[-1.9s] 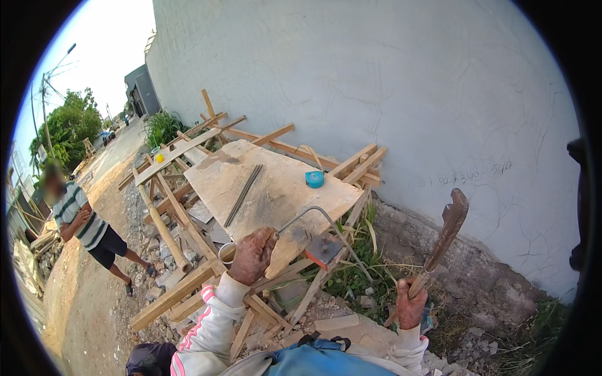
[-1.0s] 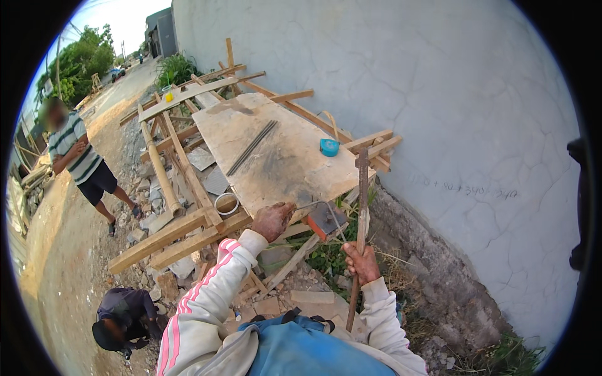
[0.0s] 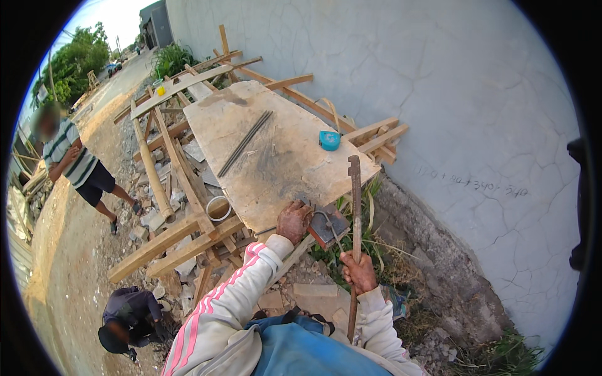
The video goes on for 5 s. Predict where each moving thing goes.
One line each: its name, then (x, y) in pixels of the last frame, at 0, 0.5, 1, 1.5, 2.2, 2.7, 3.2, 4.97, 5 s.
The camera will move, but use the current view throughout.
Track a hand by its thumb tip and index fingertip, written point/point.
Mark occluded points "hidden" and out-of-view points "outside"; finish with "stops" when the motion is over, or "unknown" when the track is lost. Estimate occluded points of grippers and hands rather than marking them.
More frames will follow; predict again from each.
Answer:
rusty rebar bending bar: (357, 243) (361, 243) (360, 243) (359, 248) (378, 269) (385, 258) (390, 256) (365, 303) (363, 303)
right hand: (342, 254)/(343, 259) (345, 256)/(345, 261) (343, 258)/(345, 262) (344, 258)/(347, 263) (396, 288)/(403, 296) (401, 265)/(414, 272) (401, 260)/(414, 266) (381, 361)/outside (377, 363)/outside

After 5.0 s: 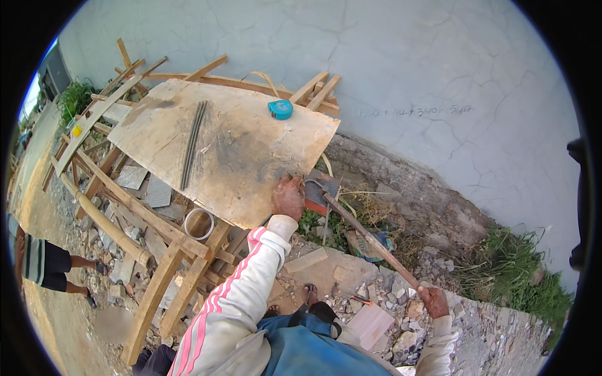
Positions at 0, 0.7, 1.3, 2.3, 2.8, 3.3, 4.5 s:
bent steel rebar piece: (314, 181) (315, 178) (315, 178) (319, 176) (318, 175) (319, 176) (316, 169)
rusty rebar bending bar: (377, 244) (378, 254) (375, 260) (356, 271) (361, 267) (353, 274) (378, 217)
left hand: (300, 187)/(300, 181) (324, 231)/(302, 190) (317, 231)/(303, 190) (310, 222)/(308, 194) (314, 224)/(308, 214) (311, 219)/(309, 213) (318, 193)/(309, 178)
right hand: (419, 288)/(425, 303) (408, 300)/(413, 312) (403, 310)/(408, 324) (371, 328)/(377, 340) (375, 322)/(380, 335) (362, 330)/(366, 343) (367, 257)/(368, 262)

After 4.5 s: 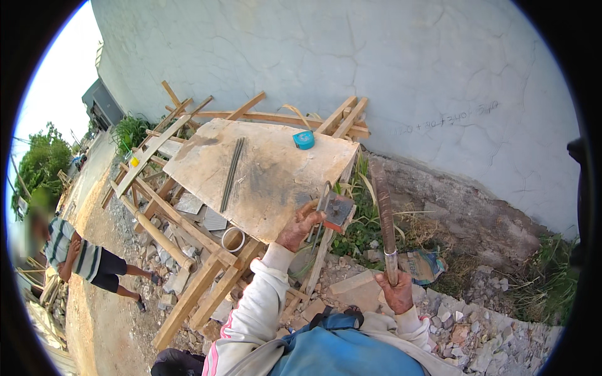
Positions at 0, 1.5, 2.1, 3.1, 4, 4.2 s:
rusty rebar bending bar: (388, 235) (391, 206) (385, 204) (363, 210) (393, 235) (402, 234)
left hand: (323, 213)/(324, 202) (329, 218)/(364, 213) (321, 205)/(343, 203) (307, 214)/(305, 208) (310, 218)/(310, 208) (312, 218)/(311, 208)
right hand: (375, 275)/(379, 281) (370, 255)/(364, 258) (369, 244)/(364, 249) (357, 226)/(358, 234) (419, 250)/(426, 249) (425, 240)/(435, 244)

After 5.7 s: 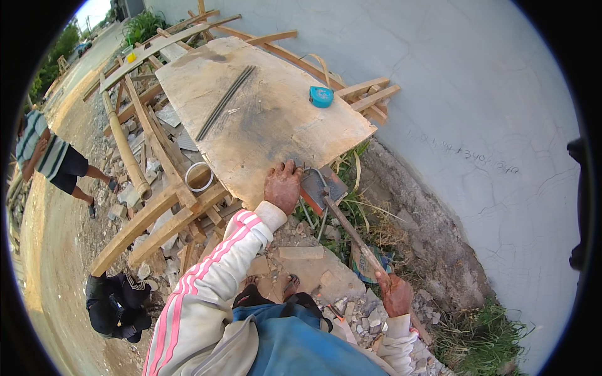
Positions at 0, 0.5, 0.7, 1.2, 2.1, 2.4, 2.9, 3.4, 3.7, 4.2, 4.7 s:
bent steel rebar piece: (315, 171) (319, 171) (320, 172) (324, 174) (326, 177) (327, 178) (328, 180) (328, 179) (328, 180) (326, 182) (315, 178)
rusty rebar bending bar: (371, 257) (375, 260) (361, 268) (355, 279) (337, 277) (335, 277) (337, 279) (315, 288) (311, 285) (339, 260) (321, 204)
left hand: (296, 181)/(297, 172) (310, 210)/(300, 180) (314, 212)/(303, 182) (314, 226)/(309, 186) (306, 221)/(307, 193) (307, 221)/(307, 194) (306, 219)/(307, 192) (304, 214)/(308, 196) (305, 213)/(308, 196) (305, 185)/(307, 173) (300, 175)/(303, 172)
right hand: (377, 273)/(387, 287) (380, 274)/(387, 287) (363, 287)/(369, 303) (348, 291)/(354, 309) (329, 304)/(337, 310) (327, 304)/(336, 310) (328, 303)/(336, 311) (305, 298)/(314, 308) (303, 296)/(310, 308) (312, 290)/(319, 301) (300, 216)/(298, 221)

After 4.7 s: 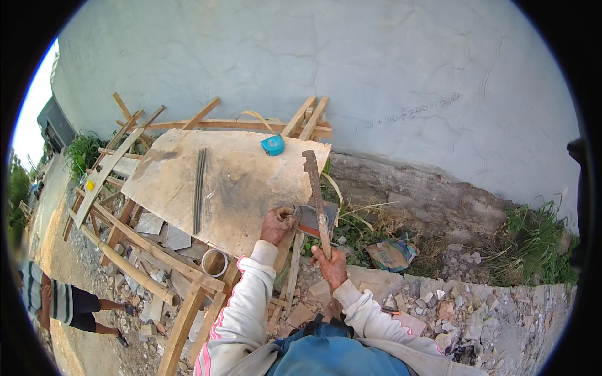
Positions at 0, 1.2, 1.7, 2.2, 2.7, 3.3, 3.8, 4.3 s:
rusty rebar bending bar: (324, 230) (329, 201) (331, 205) (358, 206) (388, 222) (388, 204) stops
left hand: (294, 217)/(294, 214) (291, 231)/(286, 230) (293, 229)/(291, 218) (296, 231)/(295, 215) stops
right hand: (313, 249)/(313, 254) (331, 224)/(335, 227) (329, 225)/(332, 227) (367, 218)/(373, 222) (407, 227)/(416, 227) (400, 205)/(412, 201) (399, 204)/(410, 199) (395, 203)/(407, 196)

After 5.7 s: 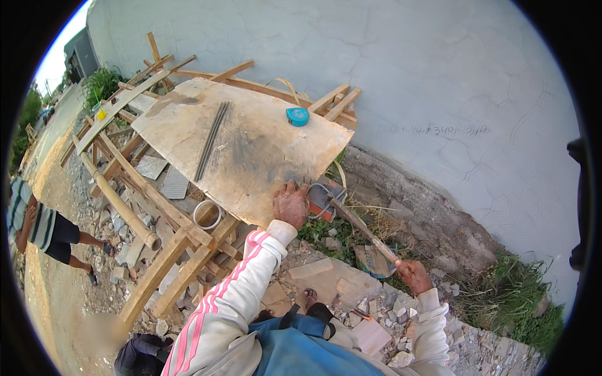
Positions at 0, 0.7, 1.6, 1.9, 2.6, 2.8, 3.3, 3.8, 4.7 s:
bent steel rebar piece: (324, 196) (326, 193) (323, 193) (325, 193) (323, 198) (327, 195) (319, 194) (302, 196) (316, 196)
rusty rebar bending bar: (378, 243) (362, 267) (363, 281) (338, 282) (348, 271) (363, 251) (379, 231) (391, 221) (391, 222)
left hand: (306, 198)/(305, 188) (332, 215)/(327, 208) (332, 216)/(325, 212) (328, 218)/(324, 213) (305, 198)/(301, 192) (314, 191)/(315, 188) (298, 192)/(298, 190) (288, 189)/(287, 179) (295, 193)/(294, 186)
right hand: (396, 262)/(403, 277) (365, 289)/(370, 302) (381, 331)/(371, 334) (338, 343)/(330, 347) (343, 324)/(343, 332) (355, 313)/(351, 319) (380, 288)/(378, 295) (394, 289)/(390, 291) (399, 254)/(396, 260)

